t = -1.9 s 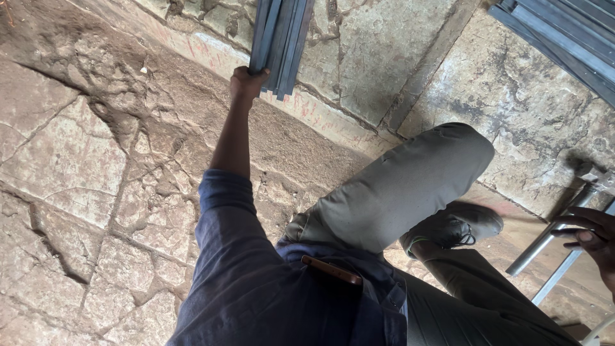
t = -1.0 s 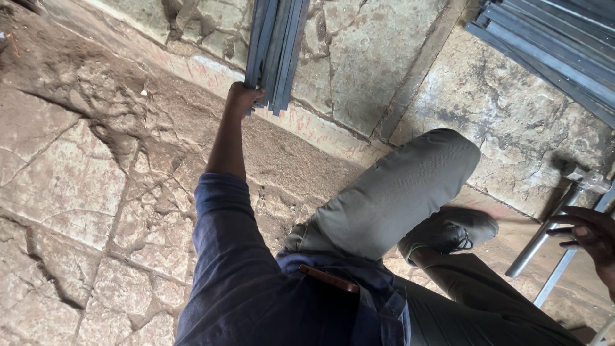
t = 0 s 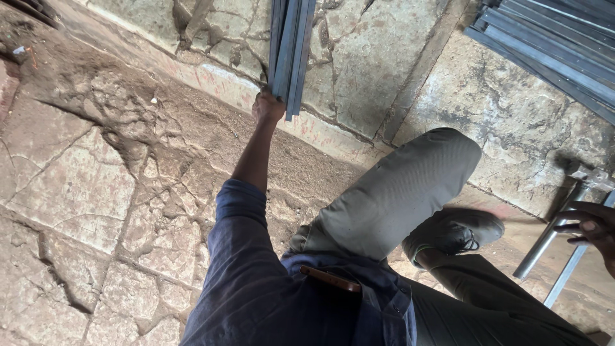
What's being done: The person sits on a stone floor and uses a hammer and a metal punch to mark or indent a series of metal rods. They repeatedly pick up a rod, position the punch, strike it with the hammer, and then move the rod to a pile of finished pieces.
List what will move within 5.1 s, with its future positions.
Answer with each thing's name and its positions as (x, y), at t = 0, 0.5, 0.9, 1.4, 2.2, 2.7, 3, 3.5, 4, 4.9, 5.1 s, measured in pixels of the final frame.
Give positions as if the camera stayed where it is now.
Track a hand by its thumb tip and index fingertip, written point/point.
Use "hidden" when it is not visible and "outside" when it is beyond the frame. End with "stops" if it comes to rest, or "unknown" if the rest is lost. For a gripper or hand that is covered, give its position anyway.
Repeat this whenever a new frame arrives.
steel-handled hammer: (564, 213) (564, 213) (564, 213) (564, 213) (564, 213) (564, 213) (564, 213) (541, 258) (491, 251) (503, 260) (506, 259)
bunch of flat steel strips: (285, 29) (277, 22) (282, 26) (294, 57) (554, 195) (542, 172) (545, 173) (529, 169) (533, 174) (528, 182) (525, 181)
left hand: (280, 98)/(266, 86) (267, 96)/(259, 92) (276, 96)/(267, 93) (287, 141)/(284, 145) (481, 215)/(489, 199) (466, 172)/(457, 153) (456, 161)/(449, 141) (453, 158)/(447, 134) (450, 160)/(466, 135) (442, 147)/(458, 141) (435, 145)/(452, 141)
right hand: (577, 215)/(567, 202) (578, 216)/(571, 202) (575, 212)/(564, 204) (575, 197)/(565, 189) outside/(614, 191) (573, 172)/(548, 167) (568, 216)/(591, 225) (526, 262)/(544, 257) (478, 256)/(495, 246) (500, 216)/(516, 216) (498, 216)/(521, 217)

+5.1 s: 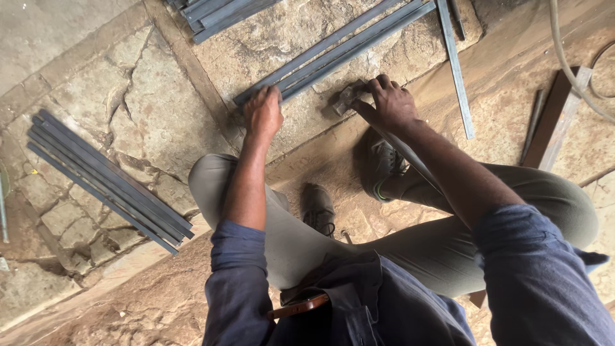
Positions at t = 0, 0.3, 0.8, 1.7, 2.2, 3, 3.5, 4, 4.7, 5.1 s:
steel-handled hammer: (386, 134) (386, 130) (376, 108) (361, 134) stops
bunch of flat steel strips: (344, 54) (342, 54) (327, 31) (333, 75) (333, 75) (333, 75) (331, 67) (319, 68) (273, 88) (273, 88)
left hand: (272, 107)/(275, 91) (278, 112)/(277, 102) (274, 93)/(268, 77) (207, 120)/(208, 106) (210, 121)/(210, 106) (218, 111)/(220, 106) (214, 114)/(213, 108) (229, 118)/(230, 121) (170, 136)/(161, 136) (154, 238)/(156, 238)
right hand: (352, 109)/(370, 84) (350, 106)/(368, 81) (339, 84)/(355, 63) (350, 60)/(342, 46) (339, 52)/(338, 46) (329, 54)/(333, 46) (337, 61)/(338, 55) (324, 51)/(322, 47) (324, 43)/(336, 39) (369, 60)/(390, 61)

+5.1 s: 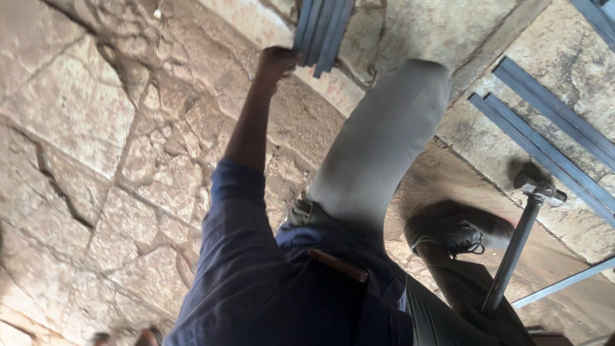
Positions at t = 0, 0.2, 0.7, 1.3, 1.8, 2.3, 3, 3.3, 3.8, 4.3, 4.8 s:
flat steel strip: (304, 17) (305, 20) (297, 20) (286, 22) (286, 28) (286, 26) outside outside (579, 192) (589, 186) (582, 181)
flat steel strip: hidden hidden hidden (297, 25) (297, 25) (293, 26) outside (437, 8) (588, 200) (586, 199) (561, 197)
left hand: (298, 55)/(296, 57) (302, 50)/(301, 49) (309, 56)/(293, 45) (286, 41)/(264, 47) (338, 76)/(338, 77) (280, 43)/(253, 38) (288, 67)/(278, 66) (379, 76)/(367, 61) (511, 154)/(507, 134) (523, 143)/(517, 133) (522, 140)/(513, 132)
right hand: (594, 225)/(595, 244) (590, 201)/(592, 224) (594, 209)/(600, 235) (592, 215)/(602, 232) (588, 212)/(603, 220) (583, 220)/(599, 224) (540, 222)/(554, 212) (581, 179)/(587, 164) (597, 202)/(590, 185) (578, 202)/(574, 191) (560, 196)/(559, 190)

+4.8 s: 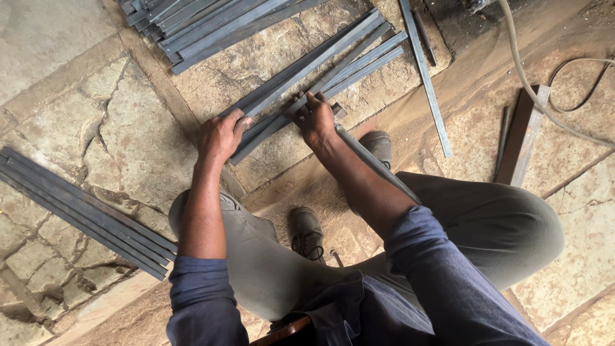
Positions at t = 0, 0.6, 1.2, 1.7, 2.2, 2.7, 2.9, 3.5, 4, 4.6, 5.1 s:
bunch of flat steel strips: (312, 85) (312, 85) (312, 85) (312, 85) (312, 85) (312, 85) (312, 85) (312, 85) (312, 85) (293, 89) (296, 86)
flat steel strip: (306, 69) (305, 68) (296, 62) (287, 66) (287, 66) (287, 66) (287, 66) (255, 76) stops
flat steel strip: (315, 88) (313, 96) (305, 102) (308, 102) (311, 94) (297, 90) (272, 98) stops
left hand: (248, 118)/(242, 119) (246, 117)/(239, 115) (238, 114)/(230, 104) (259, 143)/(253, 136) (255, 141)/(250, 131) (246, 134)/(238, 118) (243, 133)/(231, 114) (181, 147)/(181, 142) (207, 154)/(208, 151) (216, 165)/(214, 159) (214, 163)/(212, 157)
right hand: (310, 95)/(310, 88) (312, 102)/(314, 93) (307, 98)/(313, 96) (313, 96)/(322, 94) (304, 101)/(322, 89) (324, 90)/(324, 75) (343, 81)/(336, 73) (320, 94)/(333, 70) (325, 86)/(325, 70) (365, 48)/(371, 24) (366, 60)/(373, 29)

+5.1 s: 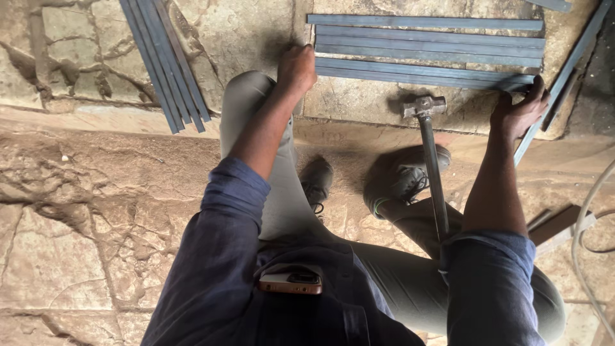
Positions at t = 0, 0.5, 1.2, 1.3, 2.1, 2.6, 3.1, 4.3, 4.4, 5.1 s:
bunch of flat steel strips: (425, 65) (427, 60) (431, 54) (433, 54) (444, 65) stops
flat steel strip: (425, 22) (425, 22) (425, 22) (425, 22) (434, 22) (431, 30) (432, 32) (456, 40) stops
left hand: (306, 69)/(309, 62) (301, 60)/(305, 43) (312, 64)/(307, 35) (314, 63)/(303, 29) (312, 29)/(319, 16) (310, 28)/(318, 20) (308, 25)/(317, 12) (363, 83)/(376, 33) (366, 81)/(379, 33) (372, 84)/(378, 34)
right hand: (504, 95)/(541, 74) (509, 98)/(553, 65) (514, 95)/(559, 58) (513, 92)/(557, 59) (472, 49)/(471, 16) (475, 54)/(481, 30) (469, 56)/(474, 38) (450, 71)/(486, 30) (456, 69)/(490, 34) (554, 116)/(585, 129)

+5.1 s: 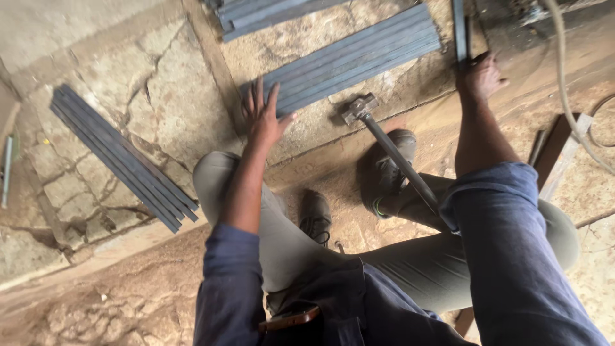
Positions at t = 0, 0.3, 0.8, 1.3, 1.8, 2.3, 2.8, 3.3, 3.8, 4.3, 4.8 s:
steel-handled hammer: (387, 145) (387, 145) (387, 145) (387, 145) (387, 145) (381, 127) (363, 149) (373, 155) stops
metal punch: (469, 41) (474, 59) (469, 57) (461, 57) (378, 42) (230, 112) (234, 92) (219, 92) (224, 89) stops
left hand: (295, 118)/(275, 81) (322, 137)/(301, 111) (340, 173)/(327, 150) (340, 186)/(327, 160) (314, 130)/(312, 113) (236, 105)/(234, 106) (227, 85)/(227, 85) (224, 86)/(214, 84) (233, 85)/(229, 84) (234, 85)/(230, 84) (240, 84)/(235, 82)
right hand: (455, 60)/(486, 55) (482, 72)/(492, 65) (441, 80)/(458, 52) (445, 77)/(455, 70) (381, 67)/(380, 59) (360, 133)/(373, 110) (356, 149)/(361, 144) (352, 156)/(352, 157) stops

